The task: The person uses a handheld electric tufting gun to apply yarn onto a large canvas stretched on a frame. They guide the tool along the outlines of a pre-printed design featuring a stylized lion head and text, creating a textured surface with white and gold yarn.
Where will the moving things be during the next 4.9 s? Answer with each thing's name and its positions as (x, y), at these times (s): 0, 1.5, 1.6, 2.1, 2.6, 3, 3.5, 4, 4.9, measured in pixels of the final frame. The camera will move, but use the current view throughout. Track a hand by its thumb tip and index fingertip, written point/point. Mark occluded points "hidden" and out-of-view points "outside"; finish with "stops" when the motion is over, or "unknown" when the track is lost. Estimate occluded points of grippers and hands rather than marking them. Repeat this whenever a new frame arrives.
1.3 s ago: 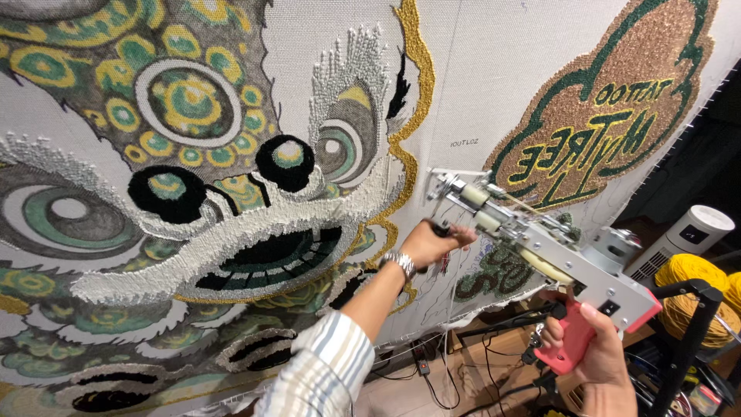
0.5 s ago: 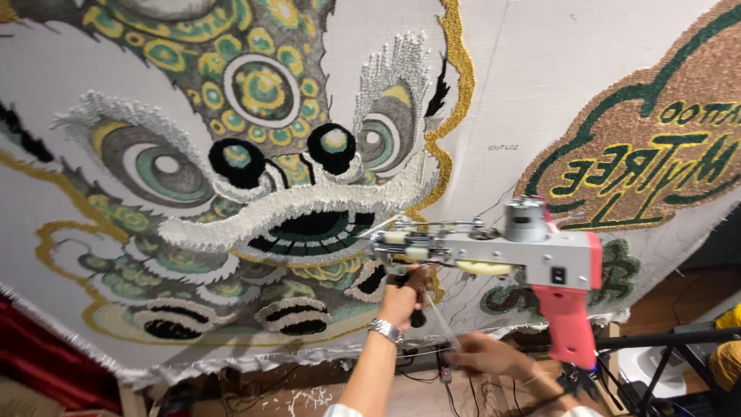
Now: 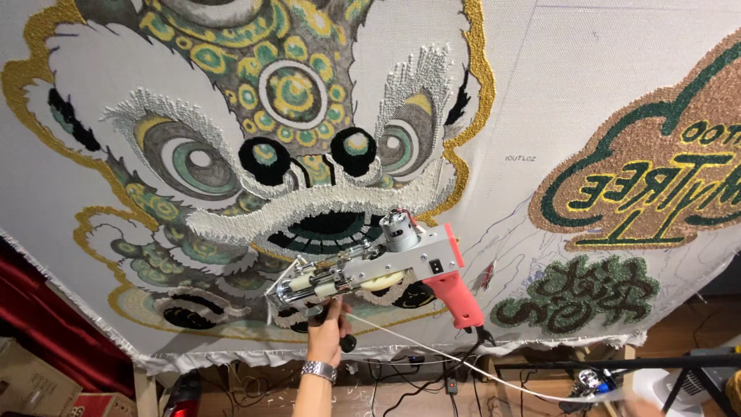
tufting gun with pink handle: (380, 271) (428, 257) (447, 257) (520, 273) (549, 285) (559, 288) (547, 286) (540, 280) (494, 256)
white yarn strand: (463, 363) (432, 336) (428, 343) (422, 350) (433, 338) (438, 334) (439, 339) (442, 330) (422, 308)
left hand: (338, 298)/(343, 304) (369, 264)/(375, 267) (381, 260)/(385, 265) (432, 274)/(437, 277) (464, 272)/(462, 283) (472, 276)/(463, 284) (477, 266)/(477, 272) (478, 263)/(469, 272) (454, 240)/(446, 249)
right hand: (603, 330)/(605, 342) (542, 272)/(538, 251) (527, 293)/(513, 269) (542, 311)/(538, 311) (569, 323)/(564, 326) (572, 325)/(567, 328) (553, 316)/(555, 324) (545, 310)/(548, 321) (483, 281)/(491, 286)

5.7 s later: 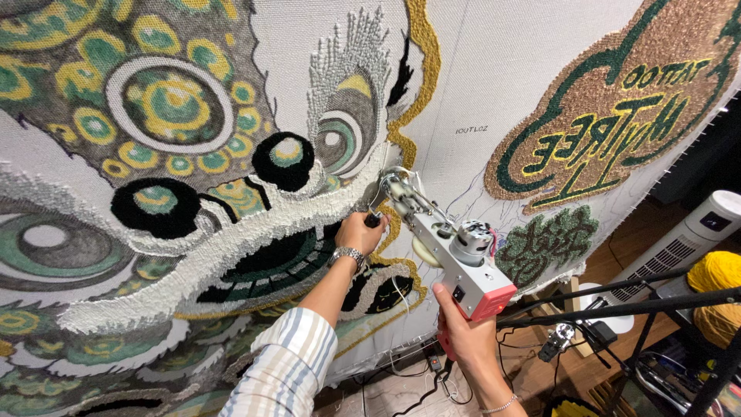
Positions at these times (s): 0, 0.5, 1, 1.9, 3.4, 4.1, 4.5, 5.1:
tufting gun with pink handle: (447, 249) (450, 244) (453, 234) (463, 218) (531, 230) (548, 263) (518, 266) (508, 256)
white yarn strand: (399, 295) (409, 294) (418, 300) (427, 271) (421, 308) (441, 335) (418, 343) (417, 334)
left hand: (391, 217)/(378, 230) (391, 210)/(377, 225) (392, 204)/(377, 221) (395, 186)/(382, 201) (452, 217)/(444, 207) (463, 244)/(457, 248) (440, 262)/(430, 266) (430, 255)/(426, 260)
right hand: (438, 289)/(443, 298) (442, 284)/(446, 295) (442, 275)/(448, 288) (454, 258)/(460, 271) (539, 281)/(532, 268) (559, 323)/(551, 305) (528, 317)/(513, 318) (517, 304)/(501, 306)

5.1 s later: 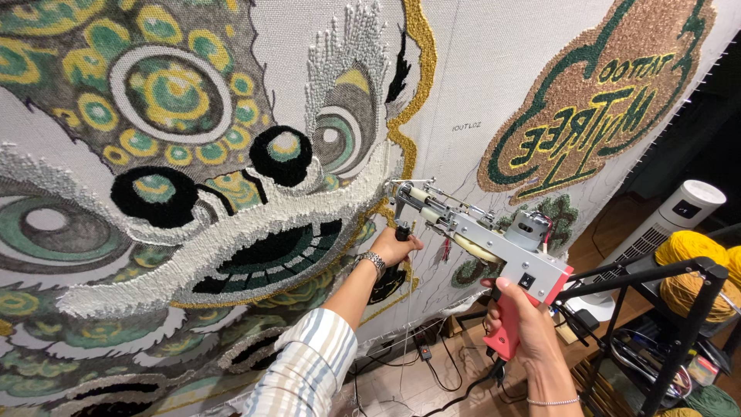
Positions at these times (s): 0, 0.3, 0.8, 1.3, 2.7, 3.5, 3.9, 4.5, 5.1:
tufting gun with pink handle: (493, 240) (484, 235) (453, 228) (452, 226) (465, 201) (472, 196) (475, 198) (531, 212) (527, 242)
white yarn strand: (409, 319) (403, 314) (396, 294) (404, 281) (430, 260) (427, 261) (425, 266) (434, 282) (437, 307)
left hand: (420, 242)/(416, 248) (420, 227)/(416, 234) (406, 214)/(403, 220) (400, 204)/(398, 213) (403, 182)/(401, 190) (409, 172)/(406, 187) (411, 170)/(408, 182) (448, 201)/(448, 206) (443, 229)/(447, 233)
right hand: (502, 283)/(487, 286) (488, 272)/(486, 276) (454, 265)/(459, 275) (450, 260)/(454, 267) (464, 238)/(465, 248) (470, 233)/(470, 240) (473, 233)/(473, 241) (547, 258)/(530, 249) (541, 288)/(525, 284)

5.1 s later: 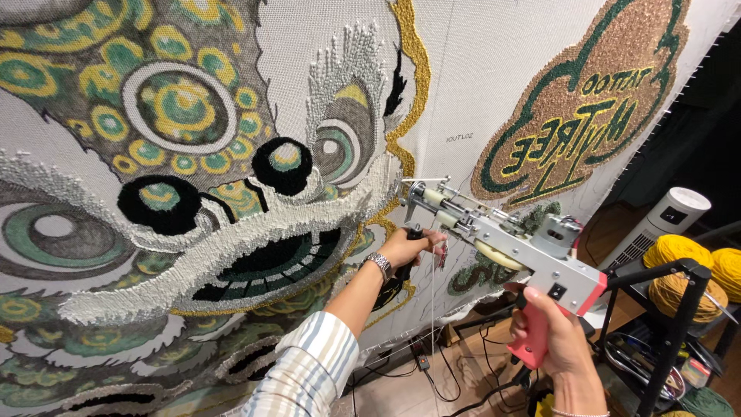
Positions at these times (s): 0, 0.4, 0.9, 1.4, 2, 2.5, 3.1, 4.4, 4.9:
tufting gun with pink handle: (518, 249) (499, 257) (491, 253) (451, 241) (444, 242) (444, 235) (449, 228) (459, 206) (463, 204)
white yarn strand: (433, 315) (416, 328) (419, 327) (409, 312) (405, 298) (423, 295) (409, 292) (418, 282) (416, 281)
left hand: (437, 238)/(441, 242) (425, 256)/(426, 261) (420, 254)/(424, 256) (405, 232)/(403, 237) (393, 218)/(390, 231) (393, 212)/(391, 220) (395, 207)/(393, 218) (401, 189)/(397, 203) (401, 185)/(397, 198)
right hand: (531, 293)/(517, 289) (510, 296)/(504, 299) (501, 288)/(491, 294) (457, 275)/(463, 277) (442, 274)/(447, 282) (444, 267)/(449, 275) (450, 260)/(451, 268) (461, 241)/(460, 251) (463, 239)/(458, 251)

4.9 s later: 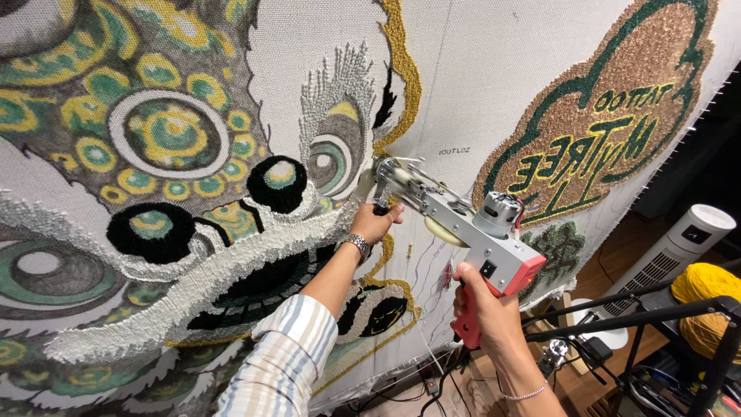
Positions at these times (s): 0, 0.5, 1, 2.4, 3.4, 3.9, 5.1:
tufting gun with pink handle: (465, 228) (467, 230) (489, 233) (496, 270) (410, 317) (423, 323) (512, 293)
white yarn strand: (417, 307) (430, 298) (446, 299) (444, 330) (474, 113) (507, 283) (403, 369)
left hand: (402, 207)/(399, 219) (404, 206)/(400, 220) (426, 218)/(419, 210) (418, 275)/(410, 276) (342, 314)/(340, 314) (346, 317)/(344, 319) (430, 285)/(431, 292)
right hand: (463, 267)/(459, 280) (466, 268)/(459, 279) (494, 279)/(488, 281) (455, 393)/(459, 391) (526, 66)/(491, 78) (506, 247)/(502, 240) (536, 333)/(519, 334)

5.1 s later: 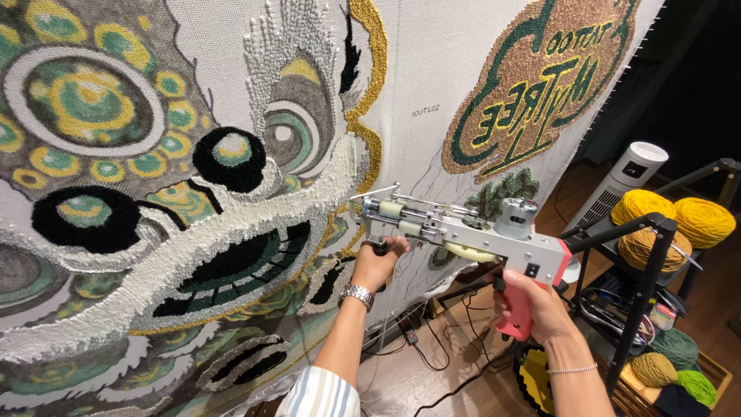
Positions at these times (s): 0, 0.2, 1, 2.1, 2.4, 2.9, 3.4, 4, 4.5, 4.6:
tufting gun with pink handle: (484, 239) (488, 237) (475, 228) (417, 216) (420, 210) (420, 204) (423, 198) (430, 187) stops
white yarn strand: (386, 324) (391, 324) (377, 320) (365, 295) (381, 275) (386, 272) (384, 277) stops
left hand: (405, 241)/(406, 248) (413, 234)/(411, 245) (404, 224)/(396, 234) (364, 198)/(359, 217) (364, 195)/(358, 211) (364, 189)/(356, 206) (365, 180)/(358, 197) (369, 168)/(362, 187) stops
right hand: (508, 274)/(493, 276) (507, 276)/(495, 277) (488, 264)/(484, 266) (420, 255)/(425, 263) (422, 251)/(428, 261) (422, 242)/(428, 254) (426, 235)/(431, 243) (433, 223)/(438, 232) stops

